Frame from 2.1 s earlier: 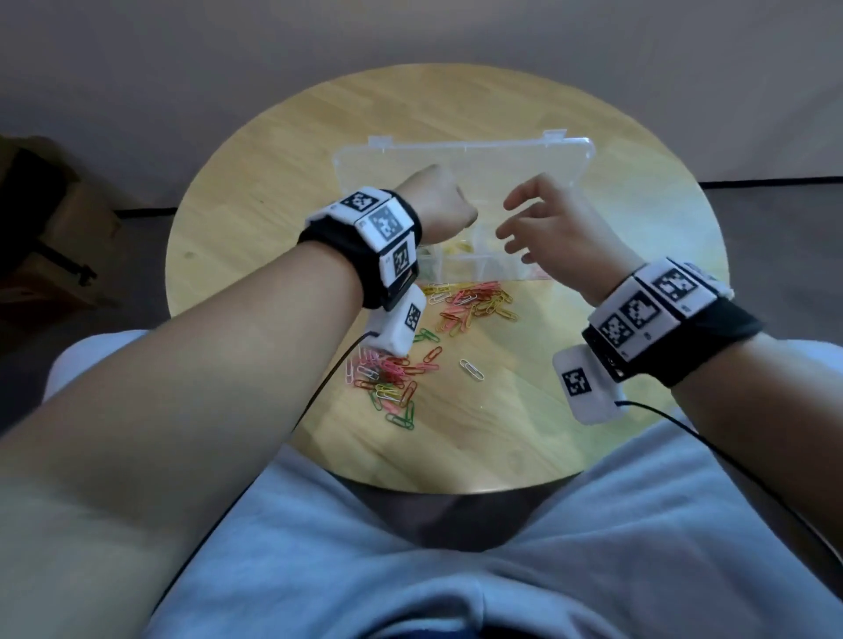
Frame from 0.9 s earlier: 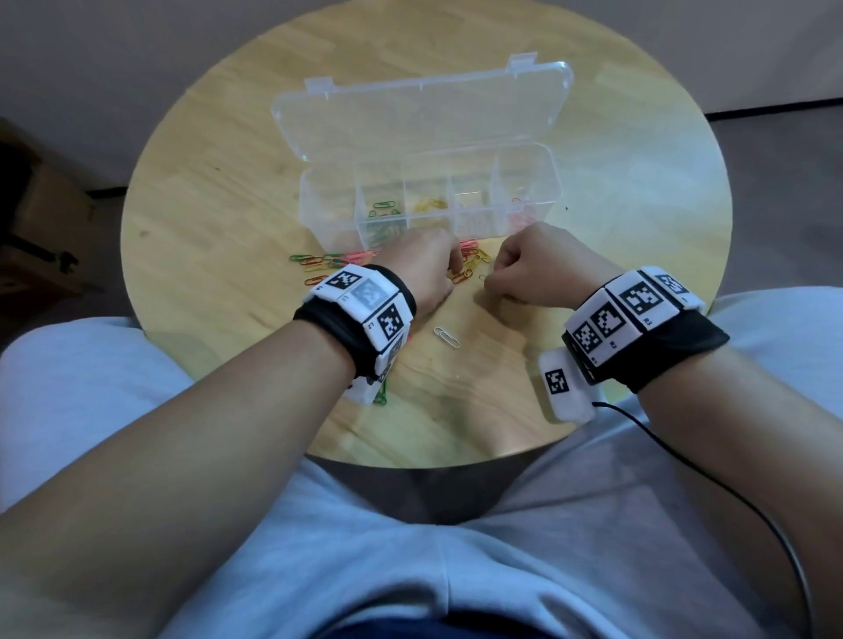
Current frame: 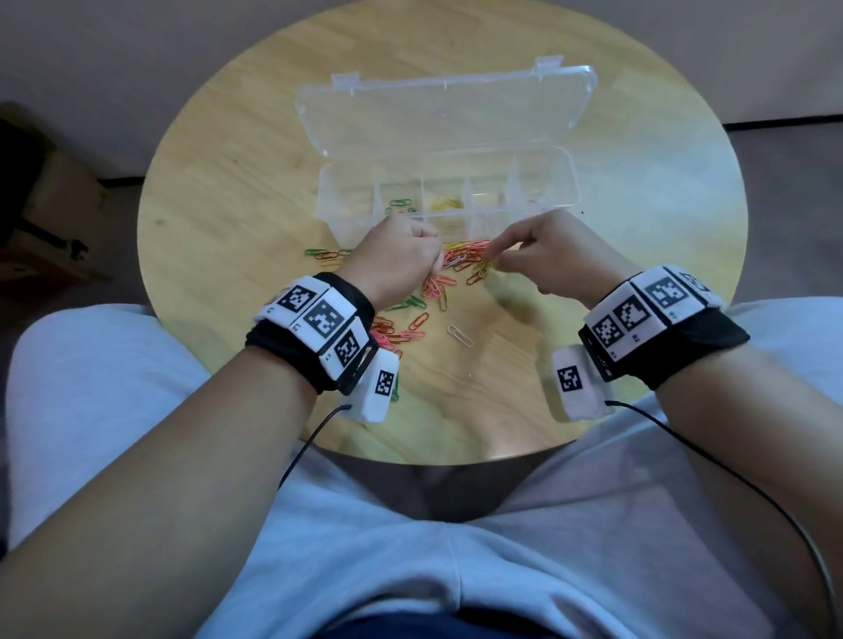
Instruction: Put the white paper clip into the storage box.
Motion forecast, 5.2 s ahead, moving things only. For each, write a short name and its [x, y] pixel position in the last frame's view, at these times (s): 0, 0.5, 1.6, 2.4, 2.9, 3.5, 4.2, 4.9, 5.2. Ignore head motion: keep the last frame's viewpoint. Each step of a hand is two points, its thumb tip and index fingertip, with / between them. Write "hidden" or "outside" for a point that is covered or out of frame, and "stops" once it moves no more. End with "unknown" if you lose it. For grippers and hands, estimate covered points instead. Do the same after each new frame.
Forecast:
white paper clip: [460, 336] [460, 336] [460, 336] [460, 336] [460, 336] [460, 336] [457, 321] [455, 307] [438, 290]
yellow paper clip: hidden hidden [537, 238] [450, 120] hidden hidden hidden hidden hidden
left hand: [427, 250]/[433, 278] [438, 284]/[455, 277] [439, 220]/[418, 251] [390, 200]/[394, 227] [434, 145]/[436, 178] [450, 157]/[458, 155] [335, 322]/[324, 319] [369, 328]/[377, 309] [355, 299]/[367, 273]
right hand: [498, 257]/[487, 261] [502, 299]/[496, 287] [519, 236]/[532, 241] [427, 92]/[443, 117] [501, 48]/[457, 118] [494, 169]/[482, 202] [447, 335]/[450, 325] [465, 319]/[454, 316] [441, 310]/[429, 288]

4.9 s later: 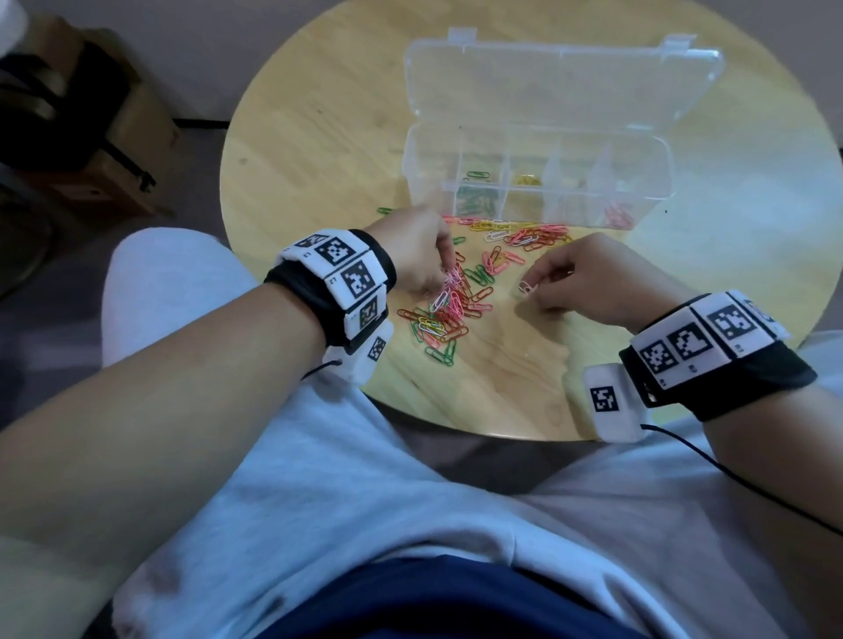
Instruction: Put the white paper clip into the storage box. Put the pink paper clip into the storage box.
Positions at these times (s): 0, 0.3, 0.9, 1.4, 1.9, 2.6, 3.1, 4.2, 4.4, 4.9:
white paper clip: [526, 286] [515, 264] [477, 278] hidden hidden hidden [512, 271] hidden hidden hidden
white paper clip: hidden [440, 244] [432, 240] [420, 247] [407, 253] hidden hidden hidden hidden hidden
left hand: [439, 292]/[450, 275] [433, 261]/[448, 237] [433, 254]/[435, 242] [439, 249]/[431, 248] [442, 241]/[430, 240] [438, 280]/[434, 271] [452, 270]/[437, 270] [505, 228]/[527, 252] [556, 181]/[579, 202] [608, 123]/[626, 136]
right hand: [537, 299]/[527, 294] [520, 284]/[511, 260] [492, 265]/[482, 260] [454, 254]/[459, 258] [464, 274]/[470, 275] [460, 273]/[470, 274] [480, 242]/[498, 247] [579, 163]/[593, 186] [573, 81]/[587, 128] [670, 65]/[643, 106]

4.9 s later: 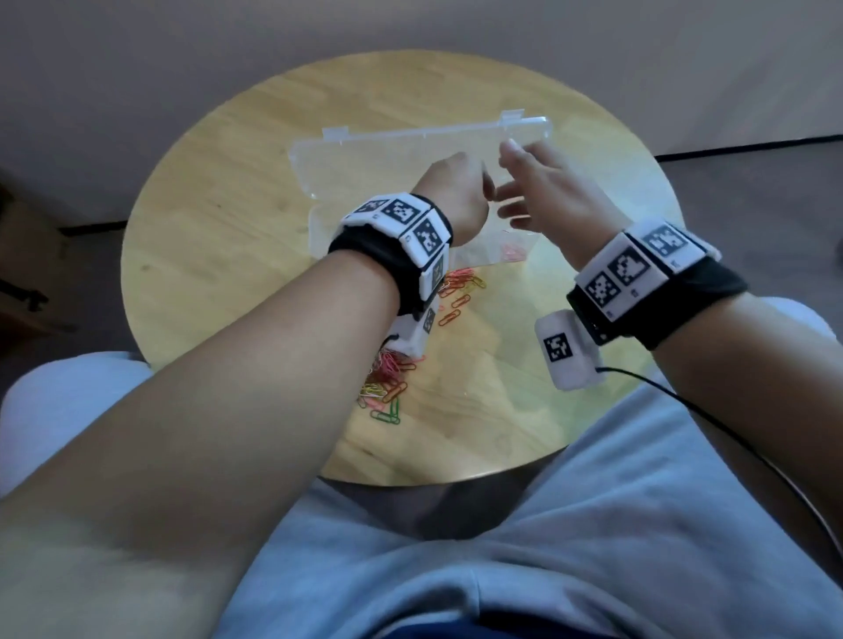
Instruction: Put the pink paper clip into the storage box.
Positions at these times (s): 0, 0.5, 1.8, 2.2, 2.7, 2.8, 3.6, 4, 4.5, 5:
red paper clip: [449, 318] [449, 318] [488, 347] hidden hidden hidden hidden hidden hidden hidden
left hand: [475, 185]/[492, 191] [478, 199]/[493, 190] [455, 328]/[467, 328] [447, 335]/[464, 332] [439, 320]/[446, 325] [410, 302]/[422, 305] [364, 365]/[357, 363] [344, 388]/[346, 382] [360, 372]/[343, 361] [355, 362]/[331, 356]
right hand: [505, 139]/[498, 168] [494, 232]/[486, 245] [488, 349]/[496, 343] [484, 348]/[483, 343] [488, 333]/[480, 334] [486, 326]/[470, 328] [426, 341]/[414, 338] [449, 317]/[459, 325] [458, 295]/[479, 304] [457, 315]/[451, 320]

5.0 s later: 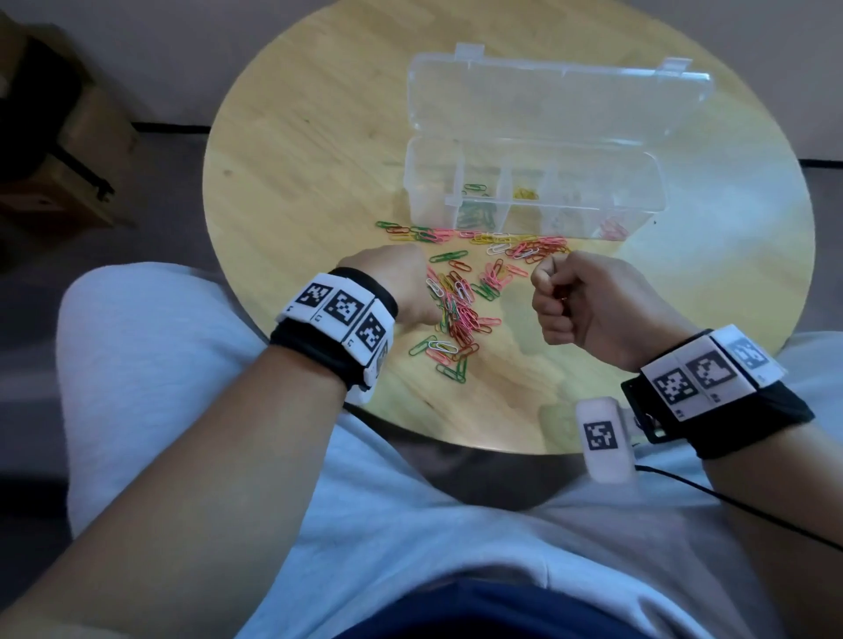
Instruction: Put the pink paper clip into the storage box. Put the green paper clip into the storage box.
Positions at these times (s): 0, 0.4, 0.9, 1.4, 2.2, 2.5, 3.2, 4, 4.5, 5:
white paper clip: hidden hidden hidden [445, 347] [443, 346] [463, 324] [509, 272] [500, 278] [504, 282] hidden
left hand: [431, 313]/[409, 302] [410, 251]/[405, 256] [399, 204]/[408, 221] [450, 120]/[442, 141] [433, 290]/[444, 274] [436, 292]/[458, 284] [449, 265]/[461, 262] [455, 301]/[443, 293] [444, 308]/[448, 296] [444, 311]/[435, 294]
right hand: [555, 285]/[552, 289] [517, 236]/[505, 229] [428, 118]/[422, 138] [497, 158]/[487, 154] [446, 350]/[443, 335] [439, 350]/[440, 347] [510, 266]/[491, 261] [483, 296]/[478, 298] [486, 300]/[478, 289] [489, 301]/[483, 292]

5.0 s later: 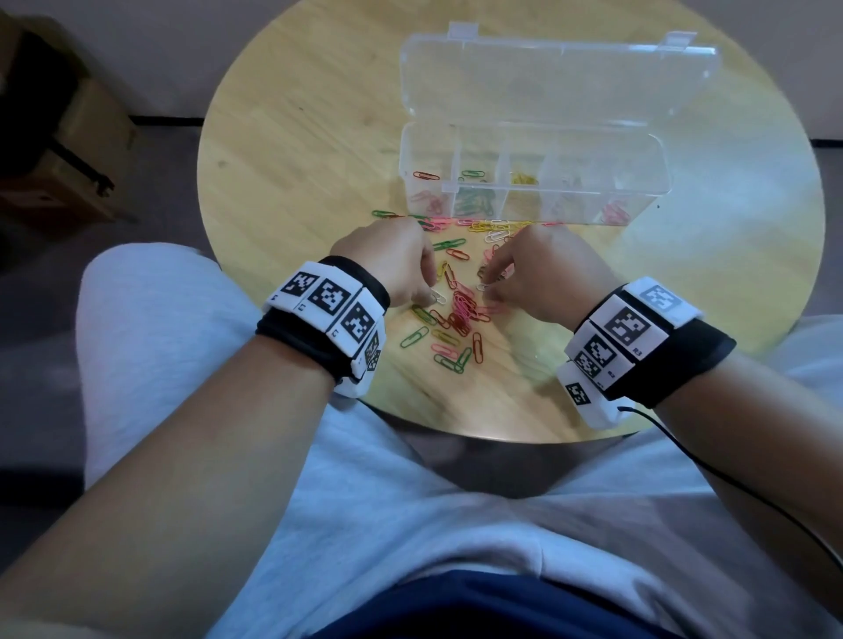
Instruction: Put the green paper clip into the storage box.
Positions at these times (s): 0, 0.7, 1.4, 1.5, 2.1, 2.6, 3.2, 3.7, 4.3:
white paper clip: hidden hidden [548, 269] [549, 271] [553, 275] [573, 272] hidden hidden hidden
left hand: [440, 300]/[431, 283] [444, 278]/[438, 284] [443, 300]/[438, 296] [439, 297]/[447, 290] [454, 293]/[446, 300] [457, 210]/[451, 237] [519, 206]/[551, 224] [582, 154]/[600, 177] [627, 161]/[617, 184]
right hand: [486, 289]/[480, 280] [513, 261]/[519, 272] [535, 258]/[540, 259] [537, 260]/[540, 260] [535, 266]/[549, 269] [570, 205]/[565, 233] [610, 132]/[614, 127] [630, 84]/[597, 126] [680, 152]/[654, 171]

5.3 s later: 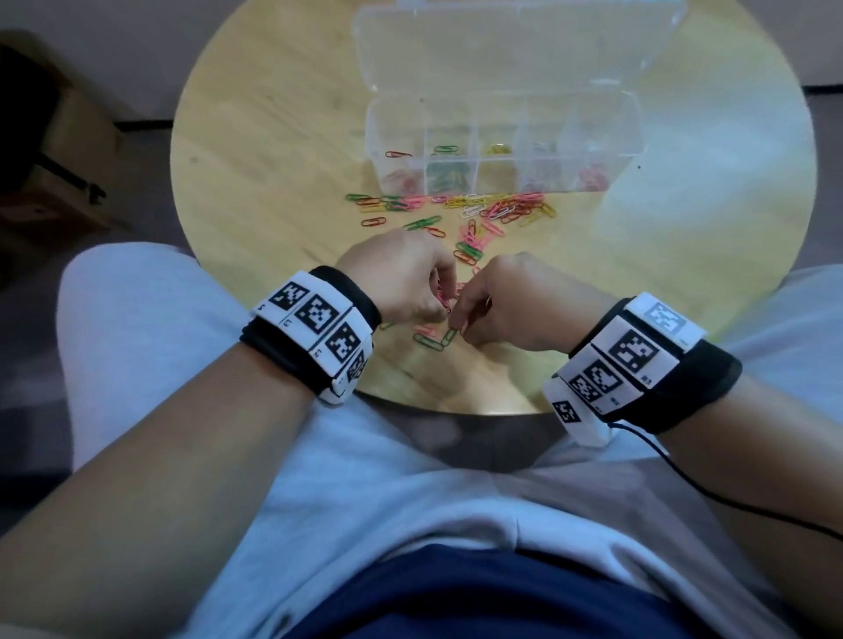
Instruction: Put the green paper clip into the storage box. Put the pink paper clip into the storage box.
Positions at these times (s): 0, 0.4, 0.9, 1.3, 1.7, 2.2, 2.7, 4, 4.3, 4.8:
red paper clip: [465, 325] [479, 297] hidden hidden hidden hidden hidden hidden hidden hidden
green paper clip: [448, 337] [457, 319] stops
left hand: [446, 317]/[447, 300] [450, 297]/[456, 281] [428, 269]/[444, 272] [423, 270]/[424, 278] [421, 303]/[415, 299] [421, 308]/[405, 310] [413, 255]/[399, 278] [411, 254]/[423, 276] [417, 245]/[420, 275] [390, 145]/[389, 171]
right hand: [463, 336]/[449, 325] [469, 330]/[468, 314] [462, 344]/[457, 309] [482, 337]/[476, 314] [477, 339]/[470, 316] [490, 306]/[496, 303] [477, 322]/[501, 310] [464, 285]/[490, 287] [535, 239]/[564, 235] [453, 104]/[488, 91]

